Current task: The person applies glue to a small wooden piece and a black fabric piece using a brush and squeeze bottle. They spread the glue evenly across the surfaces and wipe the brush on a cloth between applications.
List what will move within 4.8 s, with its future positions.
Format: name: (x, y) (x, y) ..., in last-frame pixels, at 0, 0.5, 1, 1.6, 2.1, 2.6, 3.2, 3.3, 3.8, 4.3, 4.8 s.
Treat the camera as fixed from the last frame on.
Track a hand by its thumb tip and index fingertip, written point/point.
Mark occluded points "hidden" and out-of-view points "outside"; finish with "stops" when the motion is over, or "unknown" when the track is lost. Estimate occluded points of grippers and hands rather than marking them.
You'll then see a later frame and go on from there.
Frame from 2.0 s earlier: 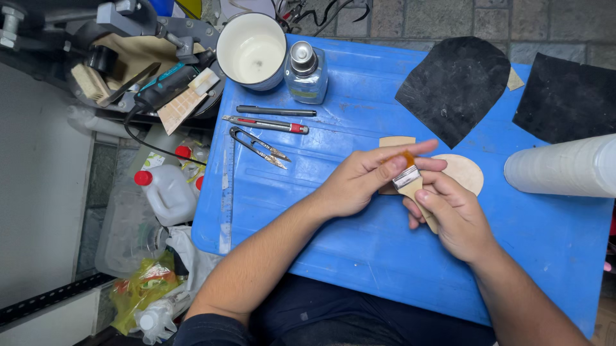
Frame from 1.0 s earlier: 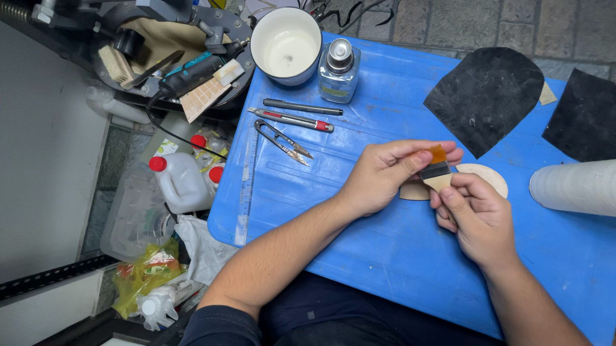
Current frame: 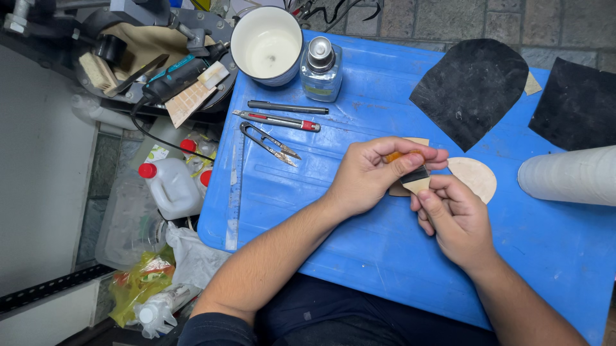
wooden brush with orange bristles: (418, 186) (424, 188) (418, 196) (429, 190) (426, 205) (423, 211) (416, 210) (414, 206) (419, 204) (412, 210) (423, 208)
left hand: (416, 158)/(431, 151) (416, 157)/(434, 153) (415, 157)/(422, 162) (416, 165)/(418, 160) (434, 192)/(433, 188) (433, 183)/(434, 186) (431, 179)/(434, 181) (431, 182)/(431, 183) (426, 177)/(429, 173) (423, 180)/(422, 179) (426, 187)/(422, 179)
right hand: (426, 195)/(417, 189) (432, 194)/(425, 192) (421, 203)/(426, 203) (418, 202)/(433, 182) (446, 195)/(445, 185) (447, 187)/(438, 186) (442, 184)/(435, 180) (444, 184)/(440, 178) (445, 180)/(439, 174) (440, 184)/(433, 180) (435, 187)/(435, 183)

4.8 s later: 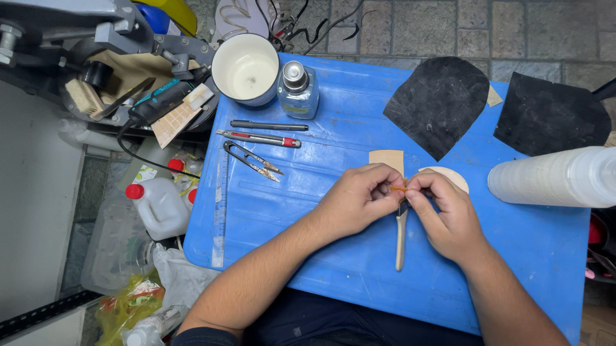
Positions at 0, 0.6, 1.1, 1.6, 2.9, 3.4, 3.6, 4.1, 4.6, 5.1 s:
wooden brush with orange bristles: (401, 217) (405, 212) (397, 227) (403, 214) (414, 209) (419, 203) (419, 204) (419, 204) (430, 204) (432, 212)
left hand: (402, 196)/(398, 189) (397, 185)/(400, 177) (408, 200)/(395, 191) (395, 178)/(400, 175) (394, 187)/(388, 180) (391, 195)/(396, 172) (406, 194)/(408, 182) (398, 176)/(407, 182) (402, 204)/(404, 190) (400, 190)/(406, 190)
right hand: (411, 196)/(411, 192) (417, 189)/(414, 176) (416, 195)/(408, 192) (420, 188)/(408, 187) (399, 212)/(397, 192) (408, 210)/(403, 190) (407, 213)/(400, 200) (410, 205)/(403, 192) (412, 205)/(415, 189) (408, 211)/(408, 198)

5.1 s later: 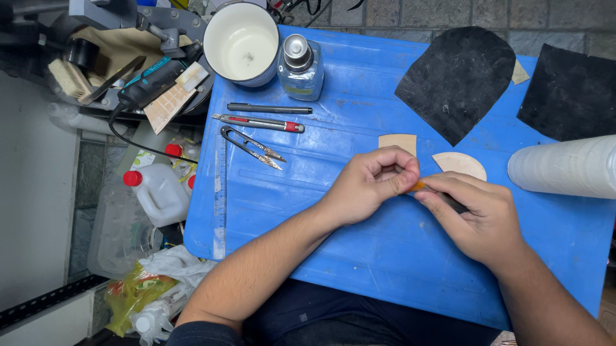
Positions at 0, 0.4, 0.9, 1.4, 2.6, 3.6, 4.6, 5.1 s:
wooden brush with orange bristles: (447, 198) (453, 189) (439, 185) (435, 189) (442, 189) (433, 186) (432, 197) (426, 206)
left hand: (413, 175)/(418, 174) (410, 183)/(409, 161) (417, 176)/(408, 169) (410, 175)/(404, 166) (404, 163)/(400, 156) (414, 182)/(407, 172) (433, 197)/(433, 180) (426, 182)/(429, 167)
right hand: (421, 197)/(421, 183) (430, 190)/(432, 174) (422, 182)/(423, 160) (427, 191)/(416, 166) (423, 185)/(421, 168) (420, 187)/(416, 170) (442, 181)/(439, 184) (440, 180)/(437, 177)

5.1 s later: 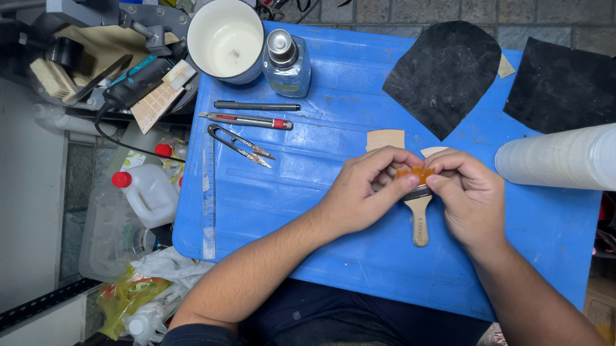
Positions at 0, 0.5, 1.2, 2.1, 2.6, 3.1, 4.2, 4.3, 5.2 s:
wooden brush with orange bristles: (418, 203) (409, 206) (339, 128) (350, 161) (365, 175) (368, 176) (382, 167) (382, 167) (389, 177)
red and grey utility knife: (248, 120) (248, 120) (248, 120) (408, 193) (424, 202) (428, 190) (460, 181) (454, 183) (458, 194)
left hand: (416, 179)/(420, 164) (419, 194)/(424, 172) (353, 101)/(357, 85) (370, 148)/(373, 123) (388, 161)/(391, 140) (391, 162)/(395, 144) (397, 170)/(399, 130) (397, 169)/(399, 128) (405, 186)/(406, 135)
right hand: (432, 176)/(429, 173) (439, 168)/(427, 173) (369, 157)/(368, 140) (429, 160)/(431, 127) (411, 175)/(414, 151) (410, 171)/(408, 149) (460, 156)/(455, 131) (453, 165)/(451, 139) (430, 174)/(434, 157)

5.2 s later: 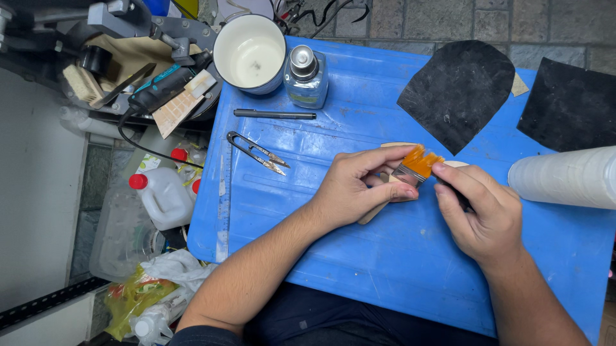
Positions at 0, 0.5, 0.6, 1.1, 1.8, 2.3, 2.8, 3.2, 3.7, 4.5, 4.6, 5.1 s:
wooden brush with orange bristles: (397, 184) (393, 178) (392, 181) (390, 187) (393, 181) (396, 182) (399, 194) (399, 203) (383, 206) (408, 192) (408, 192) (399, 199)
red and grey utility knife: (463, 199) (464, 195) (455, 193) (451, 193) (445, 193) (487, 182) (471, 229) (457, 250) stops
square glass bottle: (306, 85) (306, 85) (306, 85) (306, 85) (306, 85) (306, 85) (306, 85) (306, 85) (306, 85) (324, 81) (330, 90) (321, 163)
silver pump cap with stem: (302, 61) (302, 61) (302, 61) (302, 61) (302, 61) (302, 61) (302, 61) (302, 61) (302, 61) (325, 63) (332, 74) (325, 150)
left hand: (412, 193)/(414, 144) (408, 182)/(410, 149) (409, 186)/(412, 155) (410, 188)/(416, 163) (413, 191)/(420, 160) (413, 192)/(420, 159) (404, 172)/(410, 167) (400, 173)/(400, 165) (362, 186)/(361, 183) (348, 100)/(313, 28) (354, 112)/(322, 36) (342, 184)/(323, 108)
right hand: (436, 184)/(441, 167) (440, 182)/(450, 160) (430, 186)/(437, 163) (428, 184)/(432, 161) (421, 186)/(430, 158) (459, 163)/(465, 143) (432, 219)/(439, 193) (398, 200)/(401, 181) (380, 175)/(377, 171) (403, 155)/(394, 161) (403, 152)/(393, 160) (381, 162)/(388, 150)

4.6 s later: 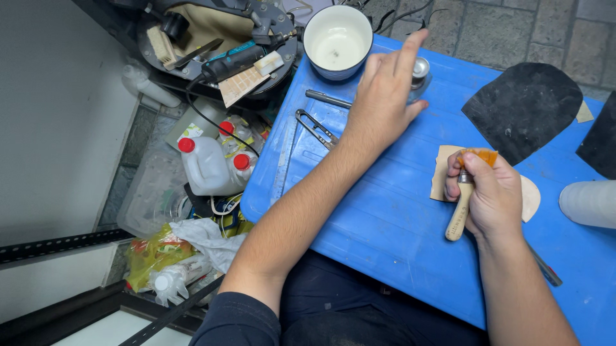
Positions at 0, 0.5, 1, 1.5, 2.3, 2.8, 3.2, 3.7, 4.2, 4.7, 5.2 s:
wooden brush with orange bristles: (466, 191) (458, 195) (434, 205) (428, 208) (447, 197) (458, 179) (456, 178) (485, 155) (495, 153) (488, 159) (493, 157)
square glass bottle: (412, 84) (399, 145) (400, 171) (397, 171) (392, 174) stops
silver pump cap with stem: (419, 69) (406, 133) (407, 165) (403, 161) (378, 142) (367, 125) (365, 128) (381, 142) (402, 161) (400, 158) (405, 167)
left hand: (426, 110)/(423, 32) (409, 170)/(419, 92) (404, 191)/(424, 152) (425, 180)/(390, 152) (401, 165)/(387, 124) (373, 139)/(365, 102) (371, 149)/(358, 110) (393, 172)/(377, 128) (407, 186)/(398, 128) (404, 186)/(399, 132) (407, 194)/(406, 145)
right hand: (468, 153)/(456, 160) (447, 158)/(455, 148) (398, 195)/(406, 150) (393, 195)/(404, 150) (431, 186)/(454, 159) (446, 175)/(462, 159) (459, 191)/(469, 173) (501, 176)/(512, 165) (508, 174)/(536, 169) (507, 177)/(524, 175) (525, 171)/(533, 171)

